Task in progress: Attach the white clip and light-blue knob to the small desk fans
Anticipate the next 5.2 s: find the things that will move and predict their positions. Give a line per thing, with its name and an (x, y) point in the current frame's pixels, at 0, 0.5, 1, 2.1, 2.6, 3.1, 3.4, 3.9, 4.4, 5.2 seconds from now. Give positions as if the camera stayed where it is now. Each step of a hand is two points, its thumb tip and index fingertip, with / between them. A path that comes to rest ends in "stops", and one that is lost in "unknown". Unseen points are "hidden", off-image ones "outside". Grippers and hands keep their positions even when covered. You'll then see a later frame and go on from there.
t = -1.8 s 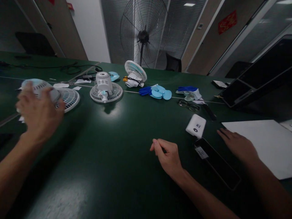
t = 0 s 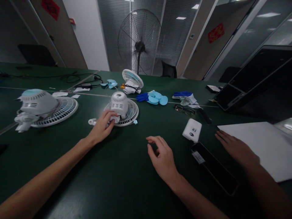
small white desk fan without cap: (120, 108) (145, 125) stops
white plastic clip: (93, 122) (93, 122) (111, 125) (127, 146) (130, 143) (132, 143) (136, 146) (137, 145) (134, 145) (143, 149)
light-blue knob: (136, 122) (151, 152) (150, 152) (152, 153) (148, 146) (149, 142) (149, 141) (144, 140) (144, 141) (143, 143)
left hand: (115, 120)/(118, 117) (120, 136)/(130, 131) (111, 129)/(112, 122) (129, 152)/(130, 146) (129, 153)/(131, 145) (131, 153)/(132, 144) (131, 155)/(137, 145) (132, 153)/(137, 146) (132, 153)/(133, 141) (141, 149)/(145, 141)
right hand: (150, 145)/(147, 140) (147, 151)/(142, 144) (146, 150)/(141, 142) (148, 148)/(147, 143) (147, 148)/(143, 141) (149, 145)/(147, 138) (151, 144)/(149, 140) (148, 146)/(143, 136) (143, 152)/(138, 136) (147, 145)/(147, 145)

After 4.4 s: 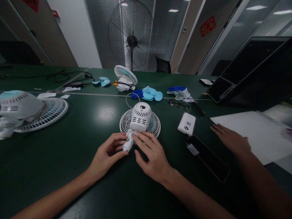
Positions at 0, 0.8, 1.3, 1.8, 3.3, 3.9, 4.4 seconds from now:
white plastic clip: (128, 144) (137, 147) (134, 148) (136, 151) (132, 157) stops
light-blue knob: (139, 138) (139, 140) (137, 140) (137, 143) (137, 148) stops
left hand: (127, 152)/(127, 140) (136, 147)/(140, 138) (136, 145)/(140, 138) (138, 148)/(142, 142) (136, 152)/(141, 146) stops
right hand: (139, 149)/(132, 135) (142, 142)/(143, 143) (143, 144)/(140, 139) (141, 143)/(142, 147) (140, 147)/(142, 154) (139, 148)/(142, 151) (142, 151)/(141, 148)

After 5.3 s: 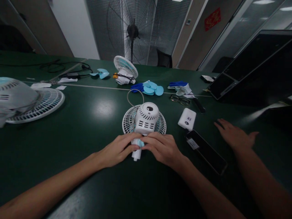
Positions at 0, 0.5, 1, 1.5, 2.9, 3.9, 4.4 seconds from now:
right hand: (144, 146)/(142, 141) (155, 147)/(151, 145) unknown

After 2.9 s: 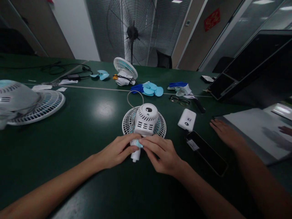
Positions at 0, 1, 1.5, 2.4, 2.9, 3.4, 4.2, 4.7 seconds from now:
right hand: (147, 149)/(139, 142) (145, 147)/(138, 138) (145, 150)/(140, 138) (146, 148)/(140, 139) (145, 148)/(140, 138) (141, 144)/(136, 136) (145, 149)/(137, 140) (142, 145)/(134, 140)

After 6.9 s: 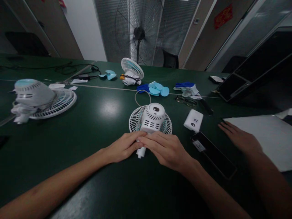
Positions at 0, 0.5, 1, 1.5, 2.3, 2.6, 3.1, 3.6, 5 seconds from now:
small white desk fan without cap: (151, 120) (152, 120) (151, 120) (152, 120) (152, 121) (152, 121) (153, 121) (152, 121) (146, 116)
white plastic clip: (141, 151) (140, 150) (140, 150) (140, 150) (141, 151) (142, 152) (145, 153) (143, 158) (138, 135)
light-blue knob: (145, 140) (143, 141) (144, 141) (144, 140) (145, 143) (146, 143) hidden hidden (137, 127)
left hand: (143, 144)/(149, 139) (143, 143)/(148, 139) (143, 144)/(148, 138) (143, 144)/(150, 137) (143, 144)/(149, 139) (143, 144)/(150, 138) (143, 144)/(147, 140) (143, 144)/(147, 141) (134, 127)/(135, 122)
right hand: (151, 146)/(140, 141) (147, 142)/(140, 134) (154, 145)/(143, 141) (148, 144)/(144, 135) (150, 147)/(144, 137) (148, 141)/(142, 135) (151, 144)/(140, 139) (149, 144)/(140, 138) (152, 137)/(156, 150)

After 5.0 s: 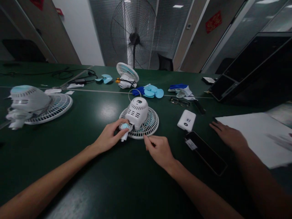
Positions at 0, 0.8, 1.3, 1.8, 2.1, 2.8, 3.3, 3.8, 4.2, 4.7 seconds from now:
small white desk fan with light-blue cap: (37, 105) (37, 105) (38, 102) (39, 101) (39, 102) (45, 111) (84, 125) (134, 126) (141, 122) (141, 122)
small white desk fan without cap: (138, 117) (100, 92) stops
white plastic clip: (125, 134) (91, 104) stops
light-blue knob: (125, 127) (90, 98) stops
white plastic clip: (17, 123) hidden hidden hidden hidden (67, 126) (101, 150) (127, 158) (128, 160) (106, 143)
left hand: (127, 128)/(128, 123) (42, 111)/(12, 103) (43, 112)/(35, 105) (54, 108)/(43, 104) (51, 109)/(42, 106) (62, 116)/(56, 113) (105, 150)/(103, 137) (128, 160)/(139, 146) (128, 167)/(134, 149) (100, 145)/(98, 130)
right hand: (144, 137)/(149, 150) (142, 142)/(138, 140) (141, 143)/(138, 142) (142, 143)/(138, 143) (142, 143)/(138, 143) (141, 143)/(138, 143) (140, 144)/(137, 144) (142, 147)/(144, 155) (149, 150)/(146, 157) (123, 171)/(112, 159)

